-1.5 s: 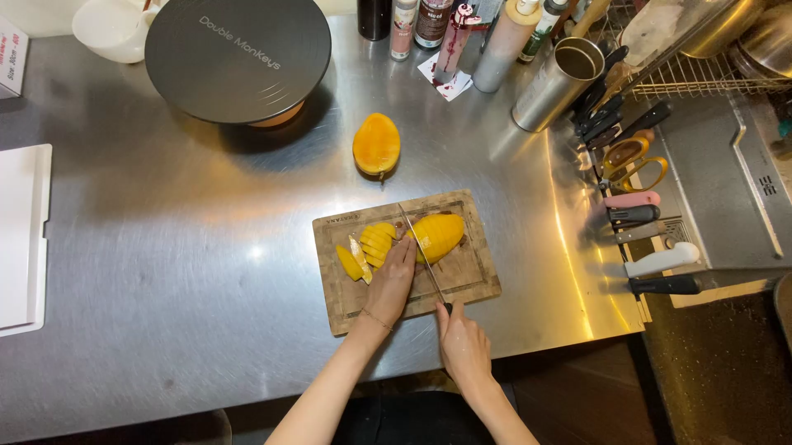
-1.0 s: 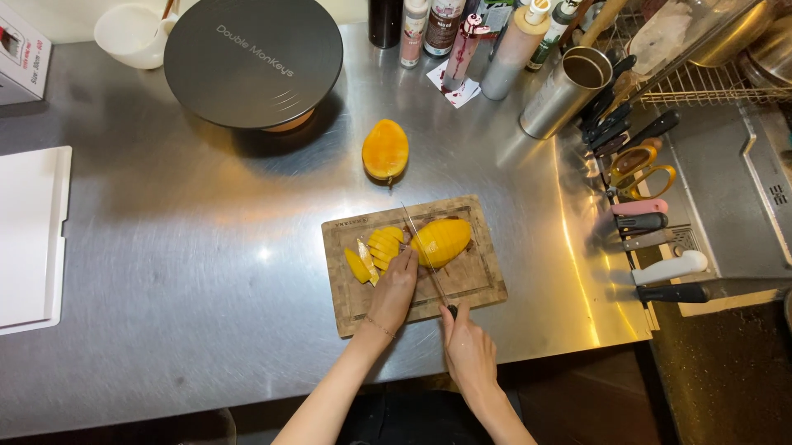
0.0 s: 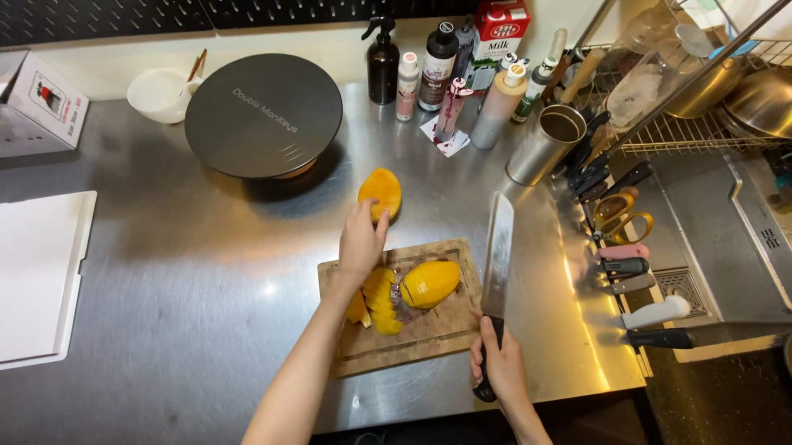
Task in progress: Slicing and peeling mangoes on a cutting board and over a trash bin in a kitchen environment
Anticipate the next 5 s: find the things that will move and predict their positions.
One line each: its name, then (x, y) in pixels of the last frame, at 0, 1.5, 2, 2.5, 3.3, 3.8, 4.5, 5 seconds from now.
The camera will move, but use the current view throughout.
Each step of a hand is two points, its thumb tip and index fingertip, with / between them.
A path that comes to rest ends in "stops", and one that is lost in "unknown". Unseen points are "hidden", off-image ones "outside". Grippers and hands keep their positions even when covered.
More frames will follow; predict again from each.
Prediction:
large black-handled kitchen knife: (495, 294) (428, 311) (430, 327) (411, 327) (438, 307) (489, 285) (483, 273) (451, 279)
sliced peeled mango half: (431, 283) (402, 289) (390, 294) (379, 301) (386, 291) stops
large mango piece with pit: (380, 195) (382, 199) (382, 199) (382, 199) (382, 199) (385, 189) (483, 228) (457, 221)
left hand: (385, 211)/(378, 204) (344, 272)/(352, 255) (404, 252)/(411, 249) (398, 266)/(411, 265) (343, 329)/(334, 313) (413, 198)/(369, 164) (462, 189)/(500, 210) (426, 183)/(461, 182)
right hand: (484, 318)/(469, 306) (431, 359)/(440, 337) (422, 371)/(435, 353) (401, 372)/(412, 359) (438, 343)/(448, 334) (489, 315)/(482, 328) (536, 335)/(549, 281) (511, 333)/(527, 272)

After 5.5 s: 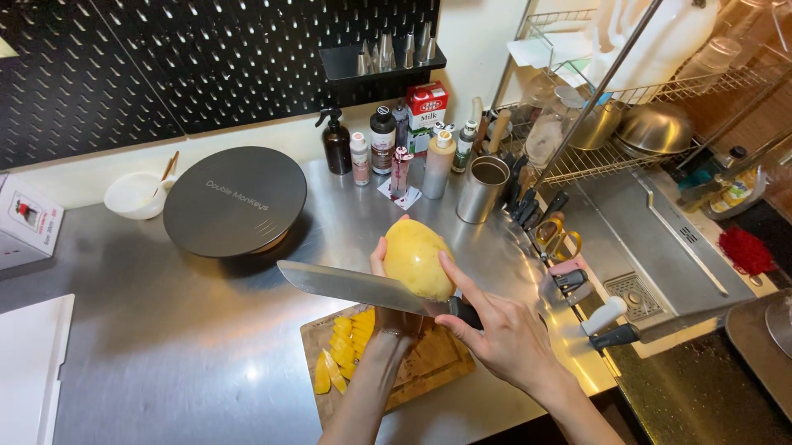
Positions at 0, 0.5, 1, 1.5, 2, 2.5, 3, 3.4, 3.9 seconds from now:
large black-handled kitchen knife: (381, 293) (405, 298) (428, 300) (447, 303) (449, 294) (426, 275) (426, 270) (444, 265) (387, 238)
large mango piece with pit: (418, 260) (416, 264) (406, 267) (410, 276) (412, 275) (418, 281) (419, 278) (407, 275) (408, 268)
left hand: (376, 239)/(398, 217) (382, 245)/(407, 226) (384, 254)/(414, 237) (386, 258)/(419, 237) (379, 249)/(411, 229) (386, 250)/(423, 224) (393, 244)/(433, 223) (372, 244)/(420, 217) (378, 250)/(417, 208)
right hand: (441, 320)/(446, 257) (463, 320)/(461, 266) (476, 317)/(478, 265) (487, 323)/(483, 271) (487, 314)/(478, 269) (472, 302)/(462, 256) (471, 295)/(465, 246) (470, 286)/(463, 243) (453, 265)/(443, 228)

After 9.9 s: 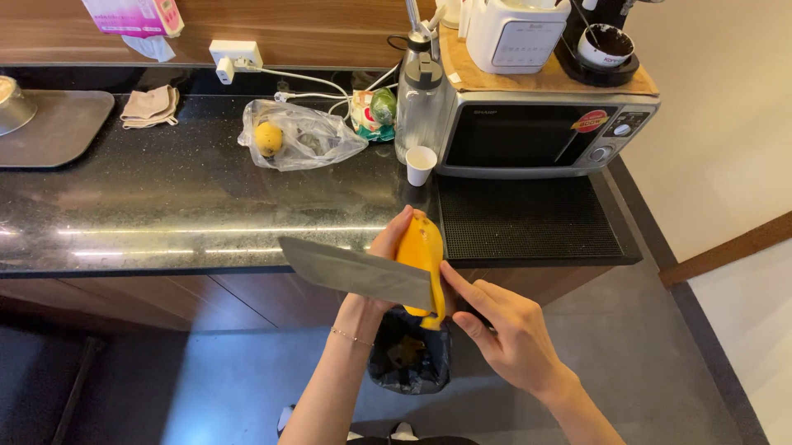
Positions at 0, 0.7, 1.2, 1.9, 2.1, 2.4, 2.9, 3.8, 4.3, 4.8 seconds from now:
large black-handled kitchen knife: (390, 282) (403, 260) (425, 234) (455, 230) (460, 232) (460, 226) (469, 255) (362, 279) outside outside
large mango piece with pit: (420, 262) (413, 289) (415, 289) (438, 266) (435, 263) (436, 258) (434, 281) (367, 270) outside outside
spotted strip of mango peel: (436, 287) (438, 279) (456, 285) (486, 286) (496, 294) (487, 291) (484, 299) hidden hidden hidden
left hand: (410, 207)/(421, 222) (410, 205)/(448, 241) (438, 210)/(452, 252) (445, 237)/(452, 240) (455, 234)/(465, 229) (463, 235)/(469, 239) (469, 265)/(461, 277) (356, 246)/(366, 257) outside outside
right hand: (459, 314)/(447, 267) (471, 298)/(456, 254) (480, 277)/(453, 243) (505, 272)/(485, 235) (511, 275)/(490, 235) (507, 269)/(479, 234) (490, 274)/(475, 262) (408, 308)/(403, 267) outside outside

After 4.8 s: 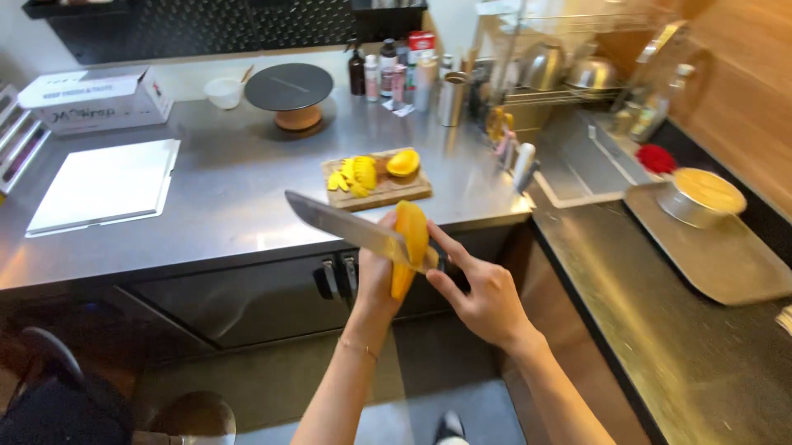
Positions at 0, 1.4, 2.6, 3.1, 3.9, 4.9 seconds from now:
large black-handled kitchen knife: (377, 240) (362, 120) (366, 116) (364, 132) (382, 107) (402, 140)
large mango piece with pit: (408, 247) (357, 136) (376, 135) (365, 120) (373, 136) (360, 129)
left hand: (397, 215)/(403, 211) (354, 119)/(362, 130) (370, 118)/(381, 126) (361, 101)/(374, 115) (374, 113)/(383, 120) (358, 113)/(368, 129)
right hand: (426, 276)/(427, 222) (376, 132)/(381, 119) (385, 130)/(386, 116) (393, 143)/(392, 131) (403, 120)/(399, 146) (408, 145)/(397, 158)

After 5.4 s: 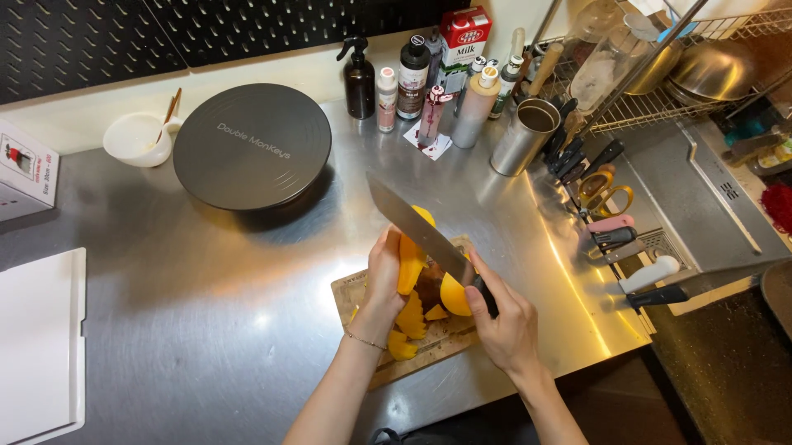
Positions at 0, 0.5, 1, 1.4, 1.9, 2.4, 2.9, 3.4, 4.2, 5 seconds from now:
large black-handled kitchen knife: (436, 245) (422, 251) (424, 243) (424, 235) (421, 234) (426, 244) (436, 302) (385, 289) (389, 259) (424, 273)
large mango piece with pit: (413, 251) (417, 255) (416, 272) (422, 278) (423, 278) (426, 297) (376, 297) (392, 258) (415, 268) (415, 318)
left hand: (407, 224)/(413, 227) (412, 221)/(424, 248) (421, 230)/(441, 232) (428, 234)/(446, 241) (433, 233)/(448, 251) (429, 261)/(436, 282) (354, 258)/(397, 261) (384, 228)/(400, 232) (408, 235)/(412, 235) (419, 289)/(413, 296)
right hand: (470, 290)/(472, 254) (459, 295)/(461, 255) (471, 291)/(464, 243) (466, 285)/(465, 242) (454, 278)/(456, 237) (447, 276)/(450, 256) (446, 301)/(431, 314) (425, 327)/(427, 283) (436, 296)/(438, 247) (450, 297)/(442, 279)

